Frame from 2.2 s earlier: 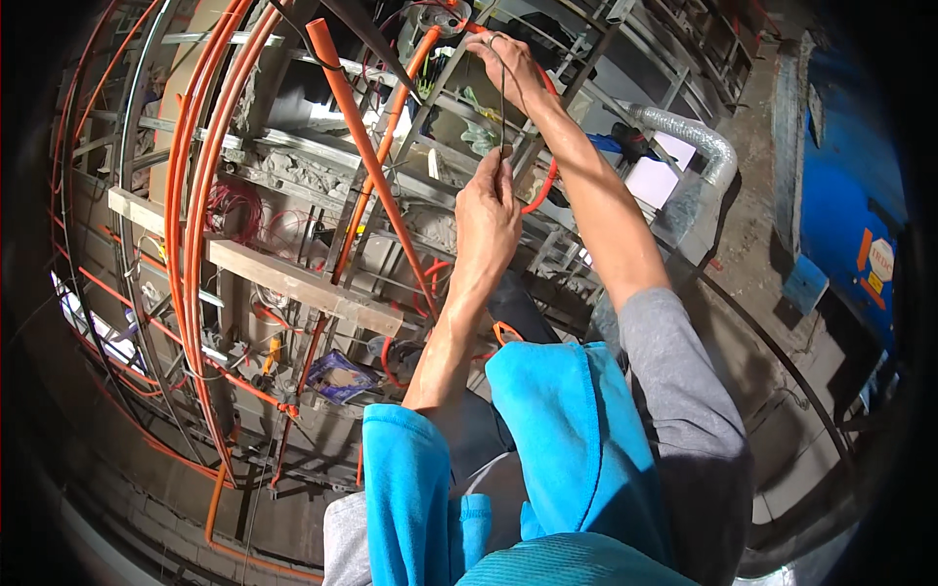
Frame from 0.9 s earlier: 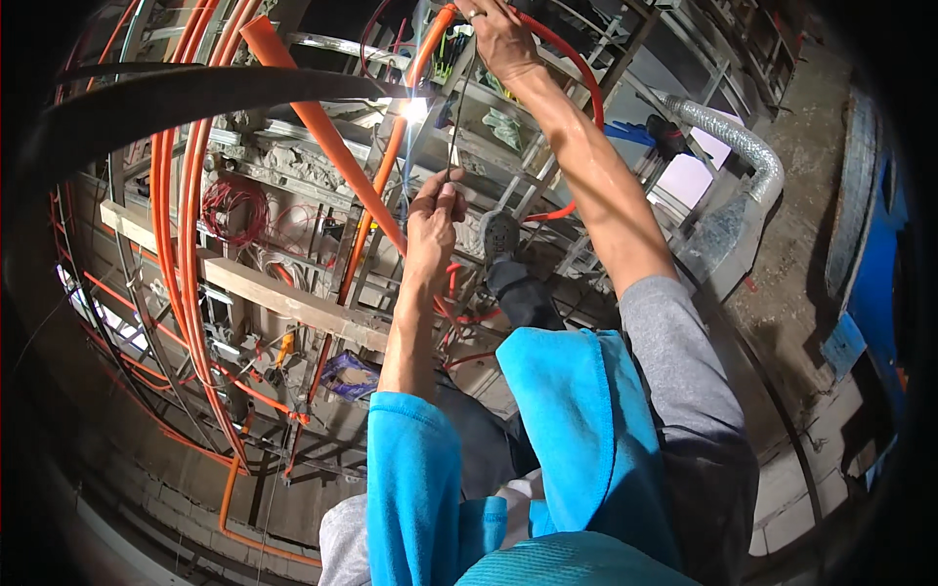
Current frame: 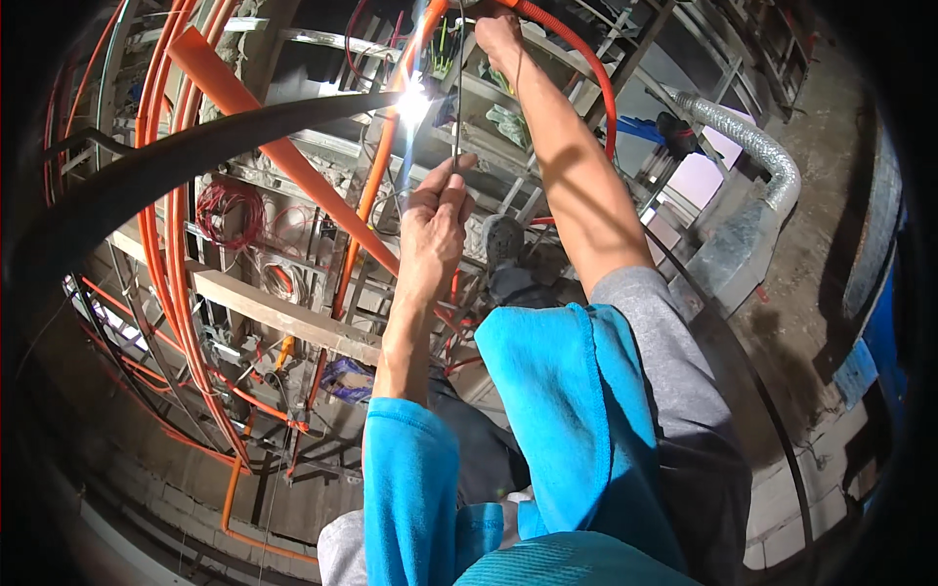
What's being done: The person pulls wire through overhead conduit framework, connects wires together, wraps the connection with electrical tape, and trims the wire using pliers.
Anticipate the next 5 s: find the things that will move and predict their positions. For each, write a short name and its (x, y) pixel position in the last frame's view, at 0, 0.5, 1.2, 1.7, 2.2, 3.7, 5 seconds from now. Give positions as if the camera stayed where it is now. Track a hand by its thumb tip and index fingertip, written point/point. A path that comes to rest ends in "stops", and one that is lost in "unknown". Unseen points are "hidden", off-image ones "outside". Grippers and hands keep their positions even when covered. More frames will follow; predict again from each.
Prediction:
long black wire: (459, 95) (462, 87) (476, 81) (479, 75) (479, 82) (378, 367) (343, 511)
left hand: (460, 173)/(472, 160) (468, 148)/(471, 135) (478, 143)/(478, 132) (485, 135)/(483, 122) (491, 141)/(493, 137) (384, 372)/(374, 359) (343, 528)/(344, 527)
right hand: (469, 11)/(473, 1) (465, 27)/(459, 31) (466, 22)/(477, 40) (460, 9)/(475, 26) (464, 21)/(474, 30) (382, 361)/(380, 359) (376, 303)/(381, 291)

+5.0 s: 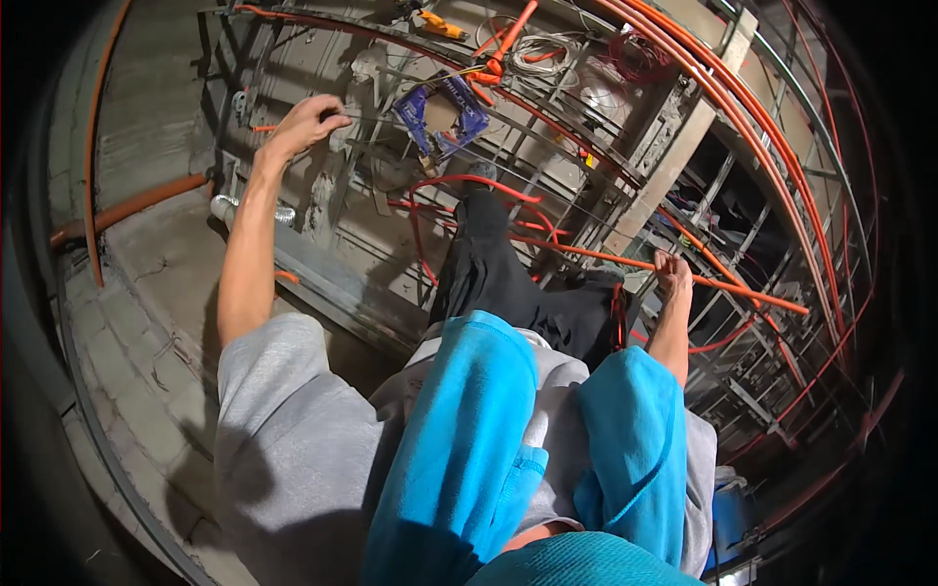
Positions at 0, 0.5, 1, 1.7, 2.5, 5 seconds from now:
long black wire: (403, 129) (383, 81) (353, 65) (289, 81) (242, 96) hidden
left hand: (348, 119)/(338, 119) (365, 98)/(360, 91) (330, 75)/(322, 72) (234, 75)/(219, 81) (200, 99)/(192, 98) (231, 18)/(232, 18)
right hand: (676, 251)/(670, 248) outside outside outside outside unknown

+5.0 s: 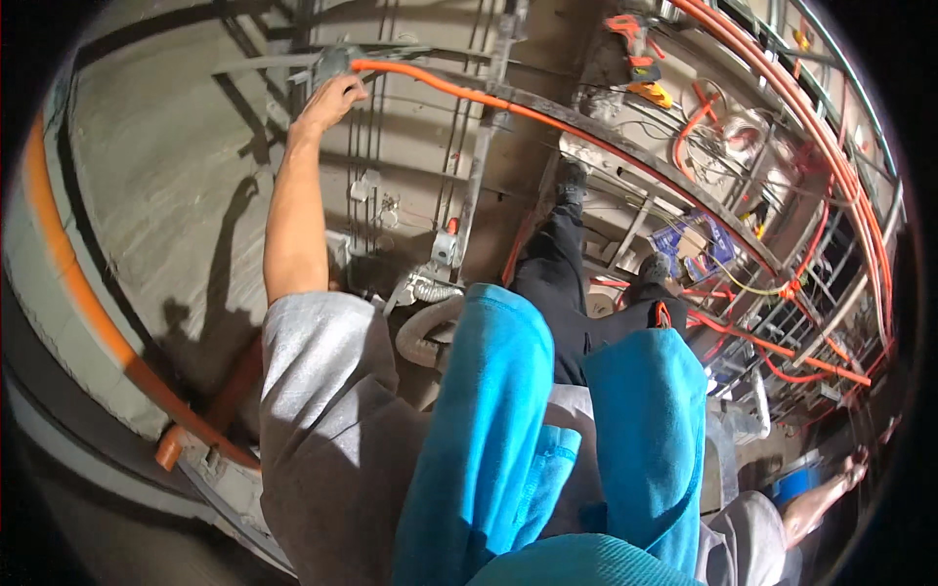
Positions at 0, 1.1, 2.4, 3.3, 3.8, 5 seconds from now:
long black wire: hidden hidden (772, 507) outside (687, 536) (637, 508)
left hand: (366, 94)/(360, 90) (392, 343)/(390, 346) (577, 581)/(548, 575) (620, 397)/(600, 389) (599, 351)/(593, 347) (581, 236)/(560, 238)

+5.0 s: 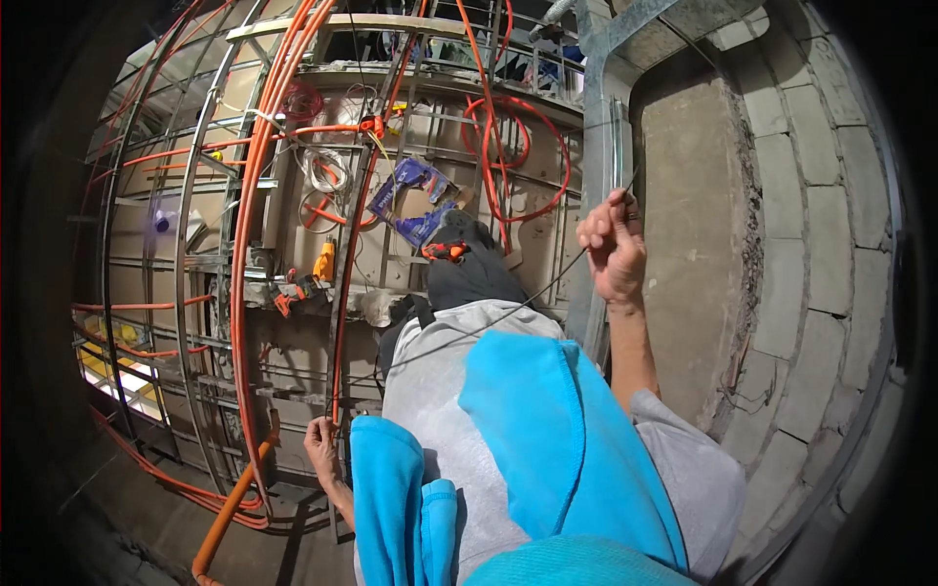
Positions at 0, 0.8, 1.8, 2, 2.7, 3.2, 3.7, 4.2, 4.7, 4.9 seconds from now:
long black wire: (535, 296) (470, 266) (561, 232) (597, 197) (649, 149) (627, 67) (621, 49) (615, 83) (611, 68) (585, 42)
black pull wire with hooked end: hidden hidden hidden hidden (372, 31) (333, 16) outside outside outside outside
left hand: (323, 418)/(331, 422) (344, 349)/(341, 346) (543, 340)/(538, 333) (540, 320)/(534, 319) (391, 86)/(376, 59) outside outside outside outside outside
right hand: (621, 204)/(611, 200) (585, 221)/(590, 223) (590, 29)/(568, 14) (694, 46)/(662, 31) (667, 78)/(652, 75) (635, 79)/(624, 78) (634, 57)/(622, 58) (631, 90)/(624, 94) (623, 75)/(616, 79) (596, 45)/(590, 51)

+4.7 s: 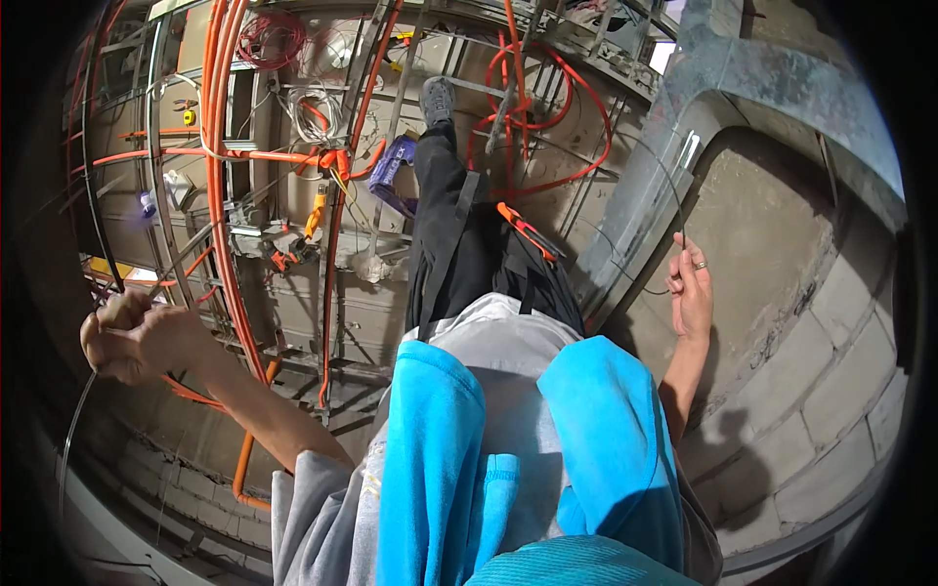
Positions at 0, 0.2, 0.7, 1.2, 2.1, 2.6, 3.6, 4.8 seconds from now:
long black wire: (682, 217) (671, 149) (685, 38) outside outside outside outside outside
black pull wire with hooked end: (97, 369) (148, 277) (165, 284) (171, 292) hidden hidden hidden hidden
left hand: (90, 341)/(96, 321) (84, 345)/(101, 326) (93, 349)/(116, 333) (105, 339)/(118, 321) (332, 68)/(330, 72) (359, 25)/(349, 17) (304, 84)/(304, 85) unknown
right hand: (685, 251)/(675, 240) (683, 179)/(669, 172) (700, 56)/(688, 60) outside outside outside outside outside

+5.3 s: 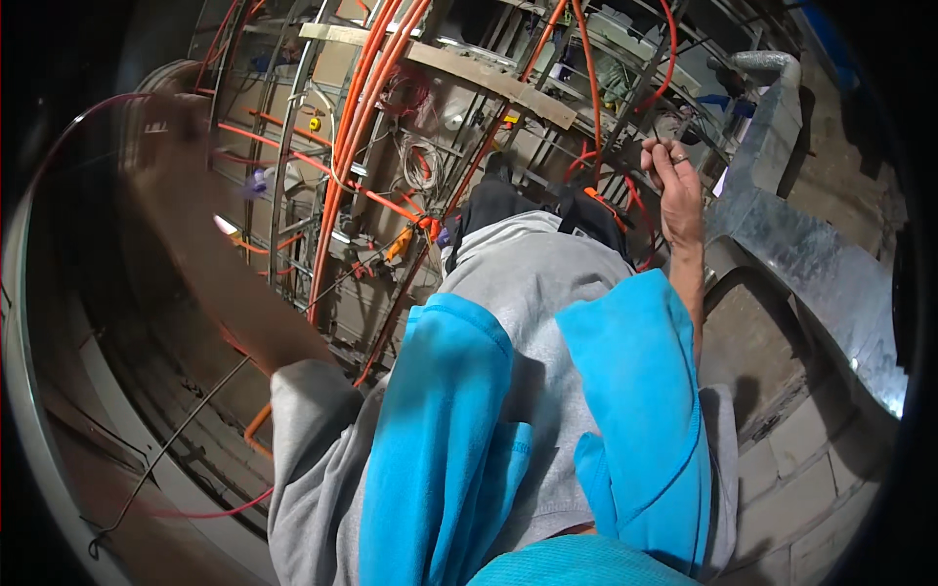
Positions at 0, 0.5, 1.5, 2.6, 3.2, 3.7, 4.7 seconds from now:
long black wire: (654, 129) (524, 92) (587, 88) (500, 174) (481, 151) (477, 177) hidden
thin red wire: (103, 105) (486, 108) (547, 185) (477, 27) (520, 88) (521, 129) (520, 119)
orange-handled pliers: (605, 208) (605, 208) (605, 208) (605, 208) (605, 208) (605, 208) (589, 225)
left hand: (207, 95)/(205, 71) (496, 189)/(500, 191) (501, 232)/(508, 221) (447, 85)/(470, 73) (474, 183)/(487, 180) (477, 205)/(478, 199) (454, 155)/(459, 171)
right hand: (664, 149)/(649, 147) (523, 102)/(522, 100) (590, 50)/(584, 54) (534, 203)/(521, 194) (499, 101)/(485, 109) (512, 148)/(505, 151) (592, 234)/(592, 236)

